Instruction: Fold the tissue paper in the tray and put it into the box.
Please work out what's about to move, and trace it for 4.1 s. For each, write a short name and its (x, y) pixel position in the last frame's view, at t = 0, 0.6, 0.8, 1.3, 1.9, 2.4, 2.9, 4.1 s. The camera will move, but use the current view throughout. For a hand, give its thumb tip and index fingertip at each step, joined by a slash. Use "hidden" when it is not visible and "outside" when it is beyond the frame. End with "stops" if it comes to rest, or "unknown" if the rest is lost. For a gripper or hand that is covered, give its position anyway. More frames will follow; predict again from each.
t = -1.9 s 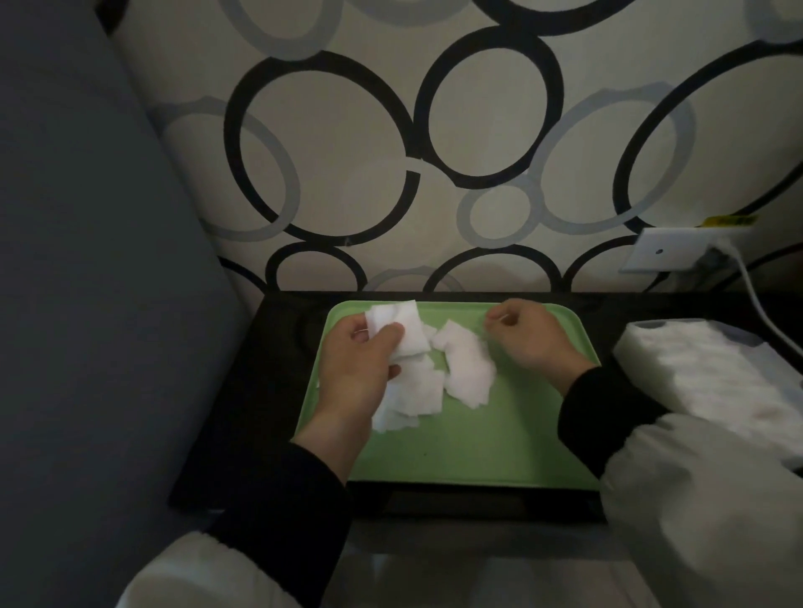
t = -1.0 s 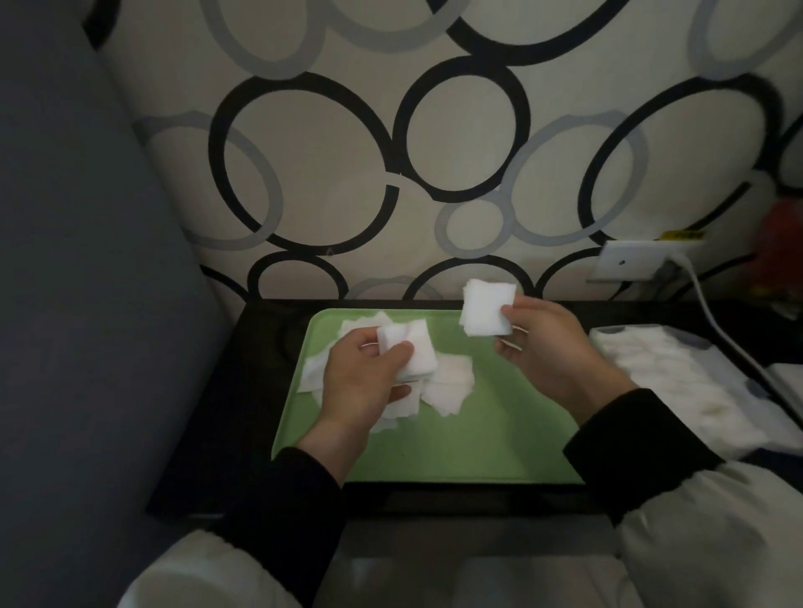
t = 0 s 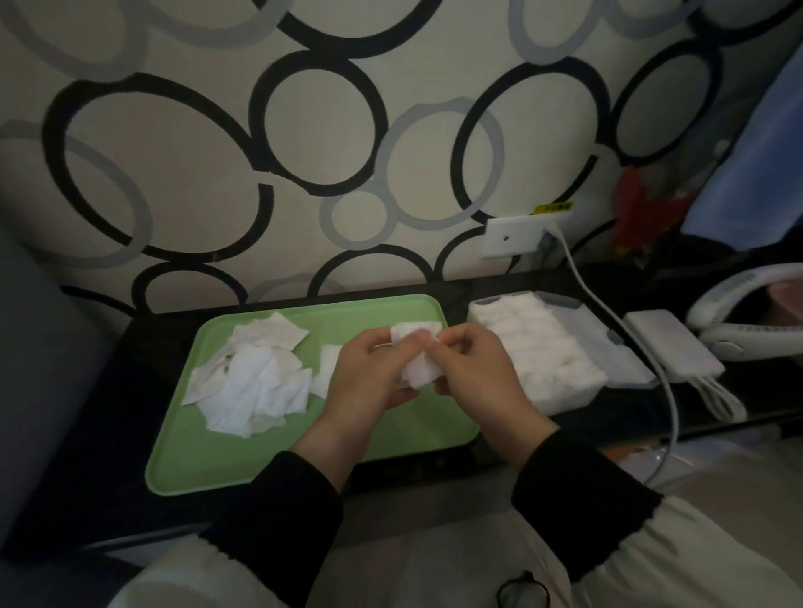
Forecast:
stack of white tissue squares: (418, 352) (554, 325) (585, 324) (548, 360) (528, 385) hidden hidden hidden
left hand: (419, 331)/(418, 332) (516, 353)/(501, 335) (550, 382)/(515, 298) (511, 370)/(503, 295) (523, 367)/(504, 294) (525, 369)/(503, 294) (432, 350)/(419, 319) (299, 374)/(301, 353)
right hand: (428, 342)/(435, 343) (554, 325)/(553, 312) (586, 326)/(588, 312) (553, 368)/(559, 348) (540, 382)/(512, 377) (540, 372)/(525, 376) (506, 347)/(504, 360) (348, 365)/(347, 355)

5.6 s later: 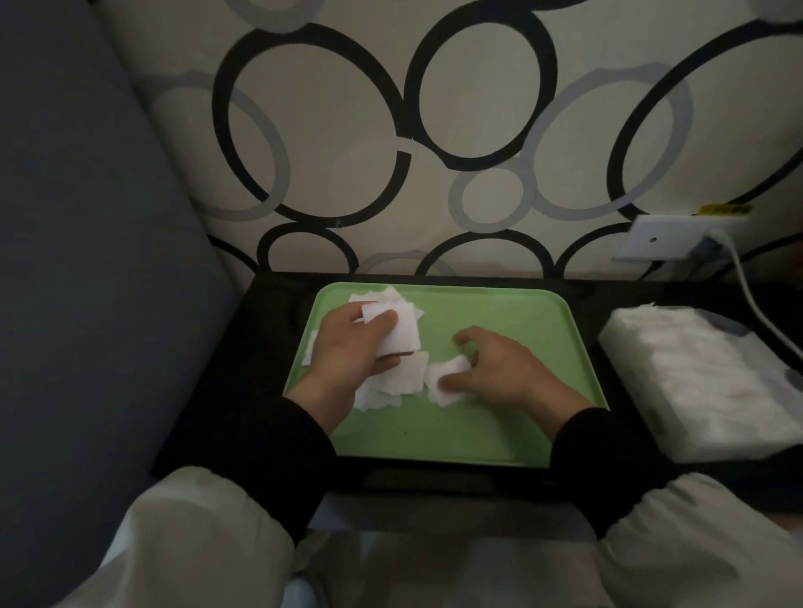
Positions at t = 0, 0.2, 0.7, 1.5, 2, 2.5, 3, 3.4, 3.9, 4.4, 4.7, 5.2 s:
stack of white tissue squares: (394, 327) (397, 328) (405, 336) (445, 339) (363, 317) (324, 322) (352, 333) (380, 330) (325, 312) (311, 327) (323, 330) (384, 343)
white tissue square: (447, 380) (450, 391) (471, 358) (454, 337) hidden hidden hidden hidden hidden hidden hidden hidden
white tissue square: hidden hidden hidden hidden (405, 373) (394, 369) (411, 297) (389, 320) hidden hidden hidden hidden
white tissue square: hidden hidden hidden hidden hidden hidden hidden hidden (385, 350) (376, 343) (407, 305) (394, 327)
left hand: (389, 309)/(388, 302) (393, 310)/(392, 304) (404, 322)/(409, 318) (438, 323)/(462, 326) (368, 319)/(368, 306) (328, 319)/(331, 306) (358, 330)/(358, 320) (376, 311)/(394, 310) (328, 303)/(331, 296) (311, 317)/(316, 308) (329, 321)/(330, 312) (384, 320)/(400, 317)
right hand: (443, 383)/(454, 337) (437, 394)/(449, 373) (459, 357)/(450, 343) (439, 322)/(455, 334) (434, 317)/(425, 325) (385, 350)/(396, 350) (422, 309)/(424, 289) (392, 336)/(401, 318) (414, 332)/(416, 331) (382, 325)/(370, 324) (409, 306)/(419, 286) (393, 331)/(405, 302)

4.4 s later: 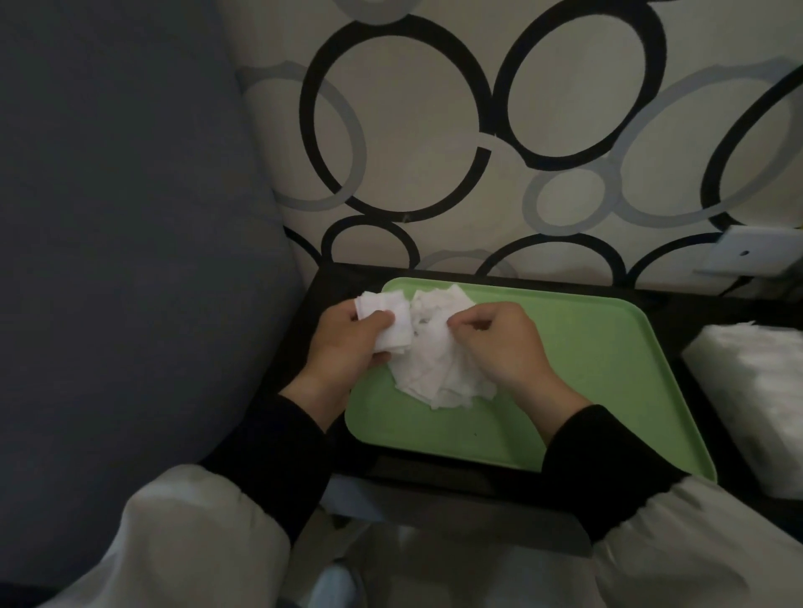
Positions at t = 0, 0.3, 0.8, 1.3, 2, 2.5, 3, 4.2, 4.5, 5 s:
stack of white tissue squares: (385, 320) (399, 323) (464, 341) (442, 320) (371, 315) (435, 348) (481, 390) (504, 360) (524, 357) (506, 337)
white tissue square: (449, 341) (488, 304) (477, 326) hidden hidden hidden hidden hidden hidden hidden
white tissue square: hidden hidden hidden hidden (434, 353) (491, 321) (504, 368) (506, 318) (519, 319) (555, 304)
left hand: (387, 310)/(390, 302) (405, 315)/(407, 307) (466, 318)/(481, 316) (445, 317)/(446, 303) (372, 310)/(377, 298) (442, 345)/(438, 333) (480, 365)/(496, 366) (504, 349)/(507, 321) (525, 358)/(522, 324) (509, 355)/(501, 324)
right hand: (456, 323)/(444, 321) (490, 306)/(501, 286) (476, 331)/(487, 301) (463, 315)/(485, 312) (445, 343)/(454, 343) (506, 304)/(504, 291) (498, 345)/(502, 323) (502, 313)/(516, 311) (520, 312)/(522, 289) (567, 296)/(563, 282)

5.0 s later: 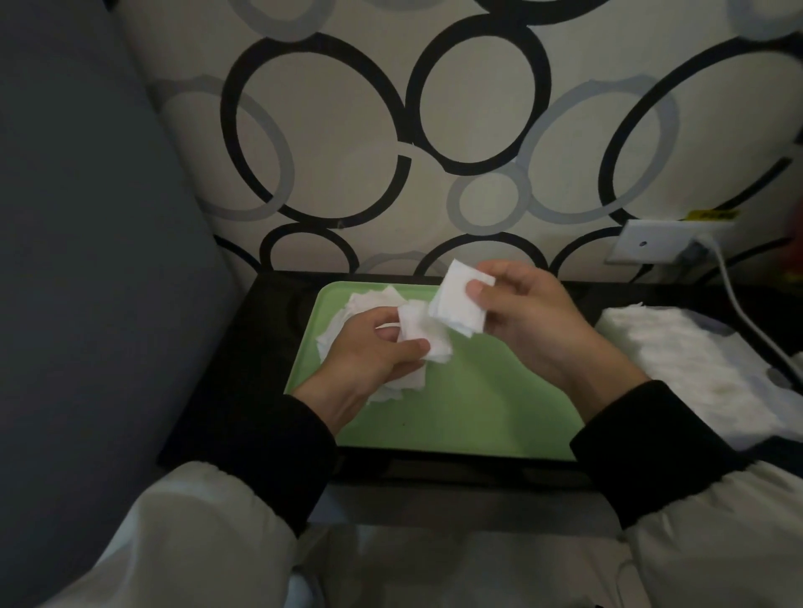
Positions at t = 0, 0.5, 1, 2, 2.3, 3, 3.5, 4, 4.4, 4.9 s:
stack of white tissue squares: (425, 331) (467, 331) (557, 345) outside outside outside (780, 401) (755, 406) (738, 410) (737, 418)
white tissue square: (462, 297) (475, 325) hidden hidden hidden hidden hidden hidden hidden hidden
left hand: (428, 347)/(421, 319) (464, 349)/(467, 313) (559, 353)/(559, 327) (766, 426)/(709, 319) (757, 414)/(712, 319) (732, 412)/(711, 300) (714, 402)/(703, 308) (700, 382)/(697, 325) (700, 400)/(698, 315) (711, 398)/(704, 322)
right hand: (470, 289)/(467, 276) (472, 320)/(482, 296) (561, 331)/(565, 293) outside outside outside (802, 402)/(794, 386) (792, 403)/(756, 383) (762, 411)/(734, 380) (765, 429)/(743, 397)

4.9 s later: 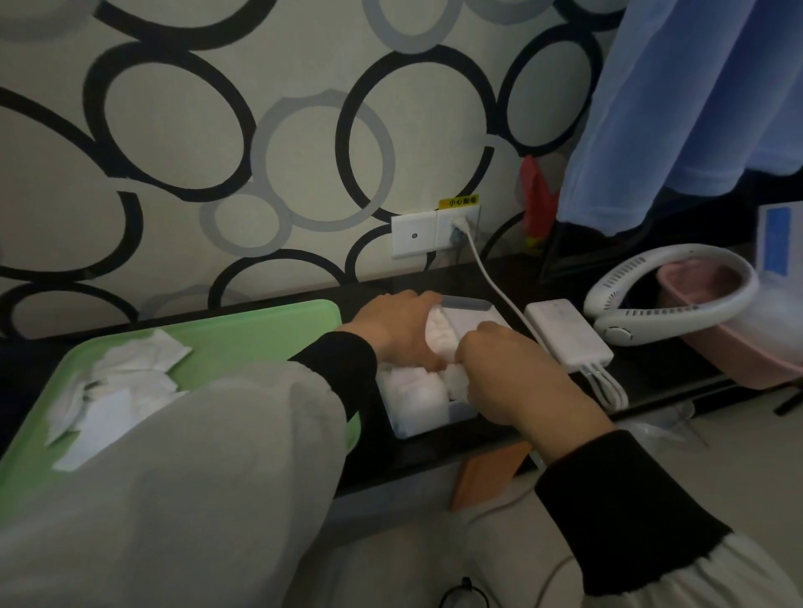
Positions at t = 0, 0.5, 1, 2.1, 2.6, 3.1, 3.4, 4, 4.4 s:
stack of white tissue squares: (457, 380) (453, 385) hidden (442, 394) hidden hidden hidden hidden hidden
stack of white tissue squares: hidden hidden hidden (56, 412) (56, 412) (45, 408) (38, 406) (26, 401) (26, 395)
left hand: (447, 366)/(443, 298) (450, 368)/(443, 299) (446, 378)/(444, 305) (409, 407)/(401, 398) (327, 394)/(326, 395) (108, 445)/(109, 431) (64, 431)/(47, 413) (37, 394)/(42, 395) (39, 385)/(46, 374)
right hand: (472, 384)/(462, 359) (469, 387)/(435, 382) (445, 383)/(441, 391) (444, 383)/(437, 379) (357, 365)/(351, 377) (192, 416)/(189, 428) (183, 397)/(171, 381) (162, 371)/(166, 345) (68, 378)/(32, 364)

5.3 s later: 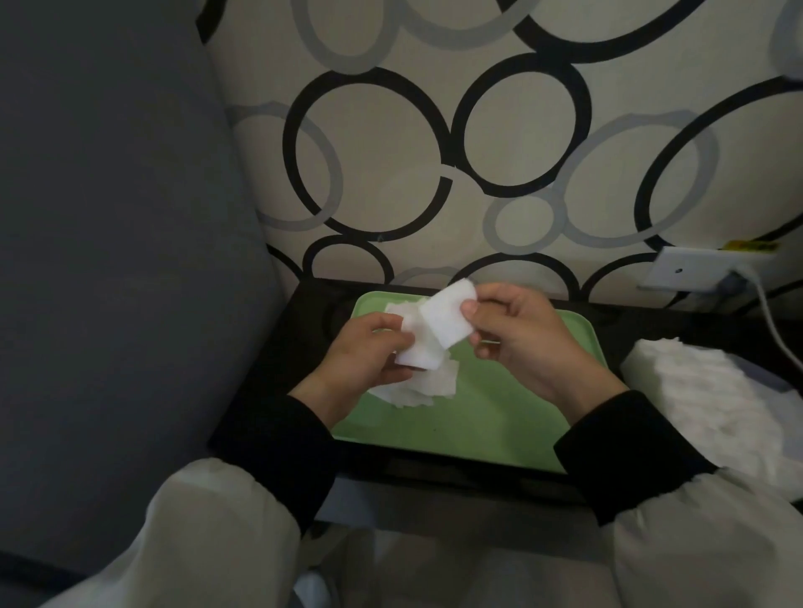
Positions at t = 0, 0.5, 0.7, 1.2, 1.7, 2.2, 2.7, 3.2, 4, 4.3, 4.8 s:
stack of white tissue squares: (420, 345) (438, 366) (445, 369) (390, 342) (385, 342) (403, 340) (443, 340) (405, 327) (362, 324) (364, 326) (401, 332)
white tissue square: hidden hidden hidden (428, 318) (425, 316) (479, 312) (459, 337) hidden hidden hidden hidden
left hand: (413, 335)/(413, 327) (435, 354)/(447, 349) (435, 354)/(451, 352) (390, 333)/(393, 331) (385, 333)/(389, 329) (402, 329)/(405, 322) (441, 318)/(455, 319) (404, 329)/(408, 315) (363, 325)/(369, 315) (363, 328)/(367, 315) (407, 326)/(412, 318)
right hand: (463, 309)/(454, 301) (453, 353)/(452, 353) (451, 357)/(455, 353) (462, 341)/(450, 324) (451, 327)/(438, 317) (480, 313)/(486, 285) (456, 337)/(462, 313) (441, 317)/(450, 313) (418, 321)/(415, 323) (449, 307)/(445, 294) (442, 332)/(426, 305)

